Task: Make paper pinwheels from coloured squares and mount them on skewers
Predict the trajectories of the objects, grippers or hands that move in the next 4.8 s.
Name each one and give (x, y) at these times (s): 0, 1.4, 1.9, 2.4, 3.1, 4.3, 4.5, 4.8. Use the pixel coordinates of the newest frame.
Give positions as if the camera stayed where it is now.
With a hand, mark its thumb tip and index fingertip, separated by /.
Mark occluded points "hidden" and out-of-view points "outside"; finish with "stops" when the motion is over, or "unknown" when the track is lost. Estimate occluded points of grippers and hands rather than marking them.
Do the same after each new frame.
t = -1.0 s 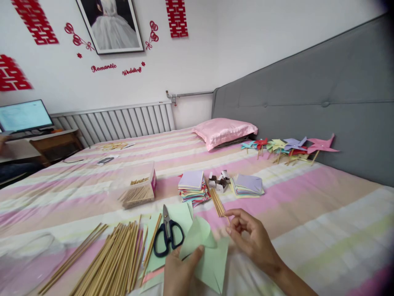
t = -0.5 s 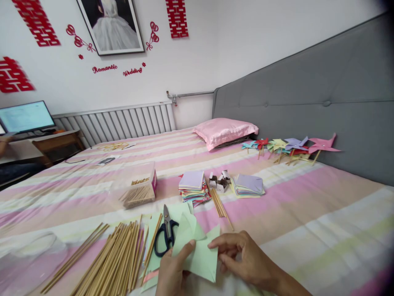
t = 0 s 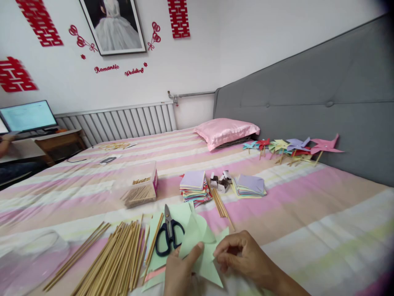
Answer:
light green paper pinwheel: (202, 247) (209, 247) (214, 245) (218, 250) (221, 258) (204, 249) (198, 247) (195, 246)
left hand: (204, 241)/(201, 246) (212, 243)/(207, 246) (214, 242)/(212, 242) (216, 248)/(218, 247) (221, 258)/(219, 260) (204, 244)/(203, 245) (199, 239)/(196, 238) (197, 238)/(194, 237)
right hand: (216, 260)/(215, 262) (214, 246)/(222, 252) (218, 239)/(222, 215) (222, 243)/(219, 218) (221, 257)/(215, 226) (230, 224)/(229, 217) (225, 254)/(219, 247) (216, 273)/(202, 262)

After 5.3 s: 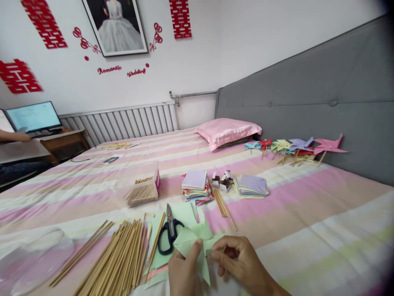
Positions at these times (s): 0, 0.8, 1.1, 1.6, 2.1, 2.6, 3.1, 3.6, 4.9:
light green paper pinwheel: (199, 244) (206, 239) (208, 239) (206, 239) (213, 242) (217, 247) (221, 264) (219, 260) (199, 247)
left hand: (202, 238)/(200, 241) (213, 244)/(209, 242) (214, 243)/(211, 244) (209, 242)/(206, 241) (217, 244)/(215, 245) (213, 243)/(212, 242) (220, 269)/(220, 271) (214, 263)/(218, 270) (203, 242)/(198, 245)
right hand: (211, 256)/(211, 258) (214, 243)/(217, 253) (214, 245)/(218, 253) (215, 246)/(225, 246) (218, 240)/(223, 224) (221, 246)/(220, 226) (228, 271)/(216, 241) (225, 263)/(217, 231) (214, 274)/(201, 268)

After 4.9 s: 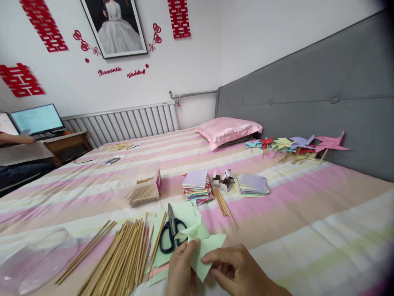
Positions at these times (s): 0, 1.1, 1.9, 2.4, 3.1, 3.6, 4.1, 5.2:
light green paper pinwheel: (200, 245) (205, 237) (209, 235) (199, 236) (206, 239) (208, 241) stops
left hand: (203, 240)/(198, 243) (210, 239)/(207, 249) (211, 239)/(210, 252) (201, 236)/(200, 234) (204, 241)/(205, 247) (206, 243)/(208, 252) stops
right hand: (215, 272)/(202, 265) (214, 241)/(218, 248) (215, 241)/(216, 247) (219, 235)/(217, 229) (235, 209)/(231, 201) (233, 195)/(228, 186) (222, 193)/(222, 188) unknown

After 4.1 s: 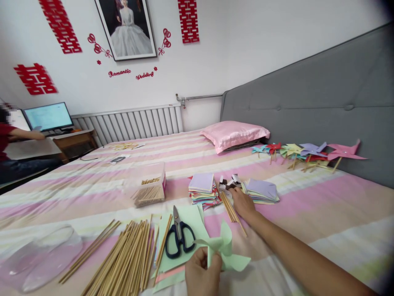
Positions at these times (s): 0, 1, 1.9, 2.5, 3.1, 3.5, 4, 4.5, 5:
small metal pin: hidden hidden hidden hidden hidden (233, 228) (236, 229) (224, 254) (226, 253)

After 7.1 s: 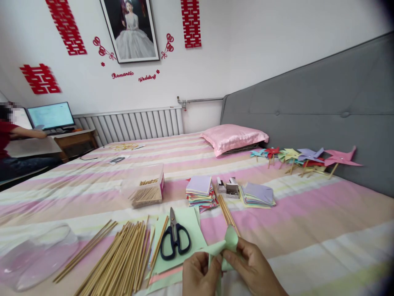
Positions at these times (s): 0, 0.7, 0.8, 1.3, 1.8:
light green paper pinwheel: (223, 249) (230, 246) (239, 230) (258, 208) (256, 207)
left hand: (225, 254)/(223, 267) (226, 256)/(226, 260) (222, 251)/(223, 254) (228, 229)/(225, 223) (225, 216)/(223, 222)
right hand: (223, 249)/(217, 249) (230, 245)/(229, 248) (239, 229)/(236, 230) (259, 212)/(264, 213) (257, 211)/(260, 210)

